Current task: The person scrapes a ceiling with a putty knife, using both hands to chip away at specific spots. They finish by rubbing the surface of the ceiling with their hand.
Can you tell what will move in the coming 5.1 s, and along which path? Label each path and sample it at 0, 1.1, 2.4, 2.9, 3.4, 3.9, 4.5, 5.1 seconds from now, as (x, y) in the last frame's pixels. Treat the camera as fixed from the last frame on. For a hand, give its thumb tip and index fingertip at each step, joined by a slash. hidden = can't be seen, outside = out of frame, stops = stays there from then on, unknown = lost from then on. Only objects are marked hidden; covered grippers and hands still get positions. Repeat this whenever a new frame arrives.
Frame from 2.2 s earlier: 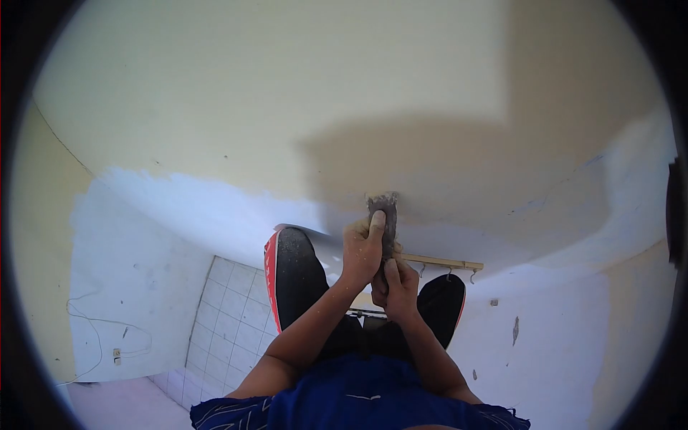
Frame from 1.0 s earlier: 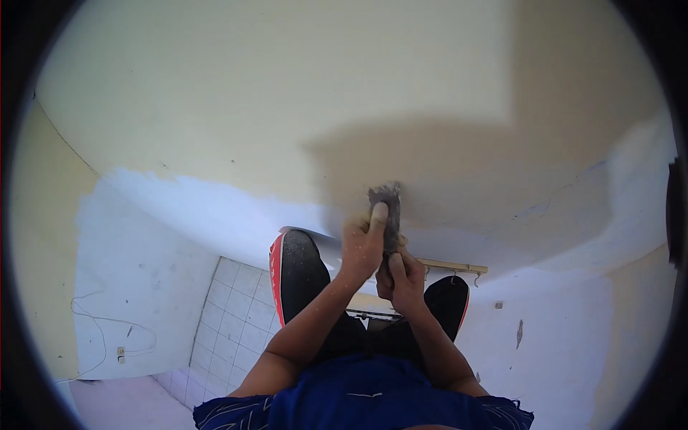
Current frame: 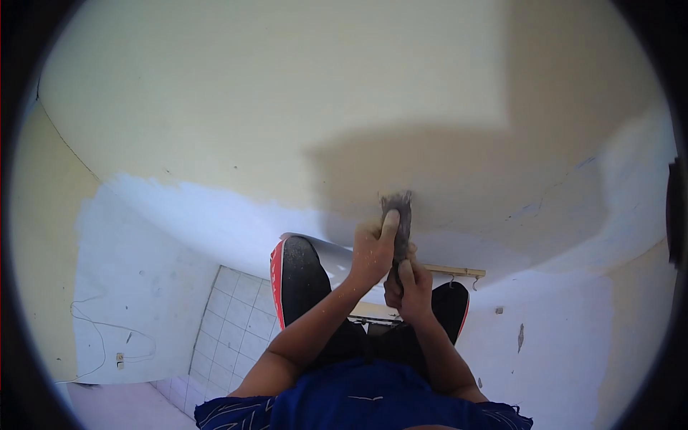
metal putty knife with black handle: (400, 243) (392, 248) (386, 237) (387, 246) (381, 243) (379, 236) (375, 234) (372, 233)
left hand: (393, 211)/(403, 238) (389, 220)/(394, 245) (379, 207)/(389, 231) (380, 215)/(388, 237) (373, 211)/(384, 236) (368, 205)/(381, 229) (365, 204)/(377, 229) (360, 200)/(374, 224)
right hand: (403, 260)/(394, 272) (393, 266)/(385, 280) (388, 255)/(378, 262) (388, 262)/(376, 267) (384, 259)/(372, 261) (380, 256)/(368, 258) stops

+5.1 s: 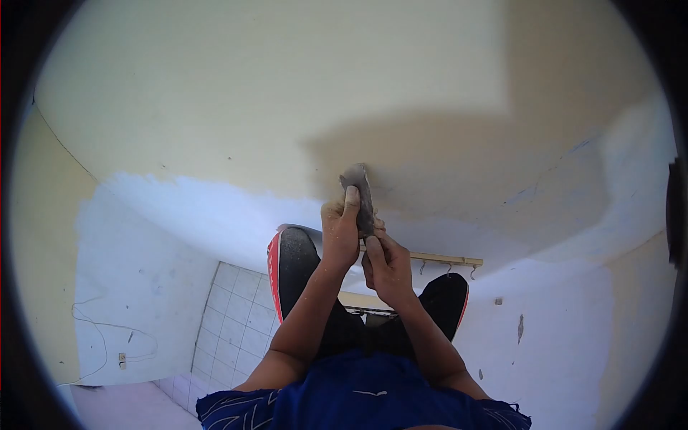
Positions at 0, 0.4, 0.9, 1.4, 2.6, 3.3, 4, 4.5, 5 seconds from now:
metal putty knife with black handle: (365, 219) (365, 219) (360, 216) (367, 229) (379, 269) (409, 294) (407, 289) (409, 291) (392, 293)
left hand: (352, 187)/(367, 211) (352, 187)/(368, 210) (343, 184)/(364, 207) (349, 198)/(367, 220) (354, 232)/(366, 242) (315, 270)/(315, 253) (333, 320)/(331, 308) (330, 285)/(312, 266) (381, 299)/(382, 295)
right hand: (372, 239)/(362, 243) (369, 237)/(357, 243) (366, 236)/(355, 238) (370, 249)/(362, 254) (392, 281)/(379, 292) (421, 301)/(406, 309) (418, 294)/(403, 301) (420, 297)/(404, 302) (392, 309)/(387, 309)

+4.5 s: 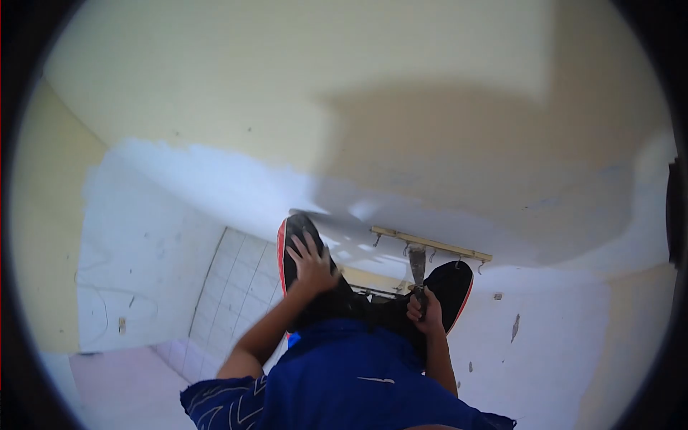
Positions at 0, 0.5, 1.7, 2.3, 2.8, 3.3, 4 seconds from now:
metal putty knife with black handle: (418, 278) (405, 281) (478, 221) (529, 207) (553, 212) (571, 223) (579, 213)
left hand: (341, 264)/(324, 243) (393, 286)/(393, 281) (485, 207)/(472, 223) (545, 194)/(517, 210) (566, 192)/(538, 214) (581, 196)/(554, 224) (587, 186)/(561, 211)
right hand: (428, 285)/(412, 289) (403, 298)/(398, 297) (475, 239)/(449, 255) (518, 226)/(494, 245) (547, 232)/(527, 255) (572, 242)/(551, 268) (578, 232)/(559, 255)

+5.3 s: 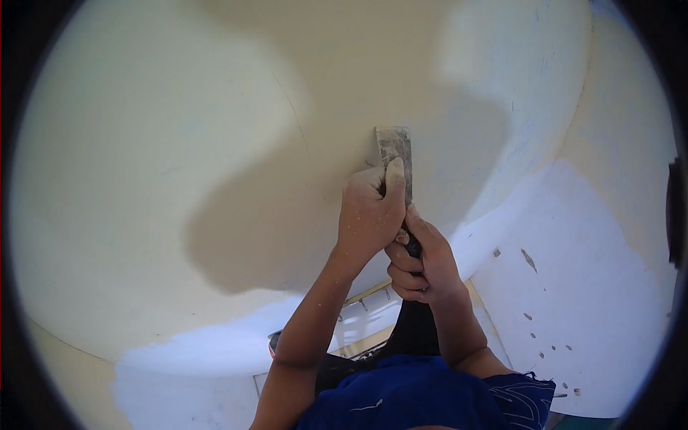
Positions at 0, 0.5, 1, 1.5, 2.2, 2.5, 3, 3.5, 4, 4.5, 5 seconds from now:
metal putty knife with black handle: (403, 190) (405, 185) (411, 185) (418, 192) (440, 169) (434, 187) (438, 185) (445, 180) (449, 175) (451, 165) (443, 158)
left hand: (395, 164)/(387, 202) (401, 157)/(394, 198) (406, 158)/(396, 194) (411, 163)/(403, 201) (433, 142)/(422, 177) (431, 158)/(420, 191) (436, 159)/(422, 189) (444, 153)/(430, 181) (445, 147)/(432, 176) (447, 132)/(434, 164) (437, 132)/(427, 166)
right hand: (414, 207)/(404, 242) (418, 201)/(408, 236) (421, 200)/(412, 233) (431, 200)/(421, 234) (451, 180)/(444, 215) (445, 196)/(438, 230) (449, 195)/(441, 228) (455, 189)/(449, 219) (457, 184)/(453, 216) (463, 175)/(458, 208) (455, 173)/(450, 204)

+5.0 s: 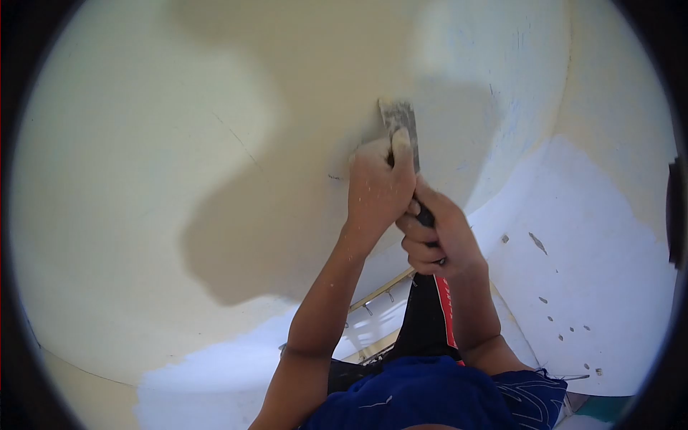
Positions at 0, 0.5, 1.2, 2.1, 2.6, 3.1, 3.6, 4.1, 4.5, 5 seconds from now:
metal putty knife with black handle: (409, 162) (408, 162) (395, 191) (404, 180) (411, 163) (411, 159) (417, 153) (427, 135) (435, 150) (434, 138)
left hand: (400, 135)/(395, 171) (400, 134)/(395, 176) (387, 159)/(383, 196) (395, 146)/(389, 187) (398, 125)/(396, 170) (403, 123)/(398, 168) (406, 119)/(401, 159) (417, 101)/(408, 142) (422, 119)/(416, 160) (423, 104)/(416, 146)
right hand: (423, 176)/(419, 211) (424, 178)/(421, 214) (408, 201)/(407, 237) (418, 189)/(415, 226) (426, 170)/(424, 210) (426, 167)/(423, 206) (427, 167)/(425, 204) (442, 146)/(435, 182) (454, 158)/(457, 189) (449, 148)/(448, 183)

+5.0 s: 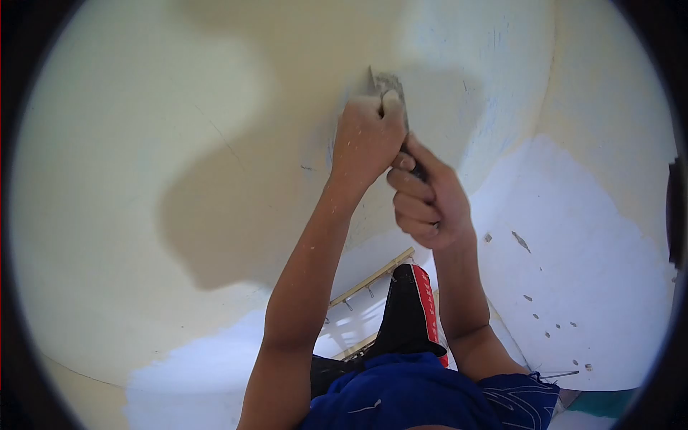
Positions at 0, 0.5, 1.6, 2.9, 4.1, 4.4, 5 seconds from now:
metal putty knife with black handle: (401, 128) (397, 145) (291, 271) (293, 283) (313, 294) (314, 296) (292, 280)
left hand: (391, 98)/(385, 137) (390, 112)/(384, 146) (282, 253)/(291, 272) (287, 267)/(296, 284) (299, 280)/(307, 289) (299, 281)/(313, 289) (281, 267)/(291, 280)
right hand: (416, 137)/(413, 168) (411, 149)/(406, 180) outside outside (323, 297)/(321, 303) (321, 307)/(327, 320) (296, 291)/(304, 307)

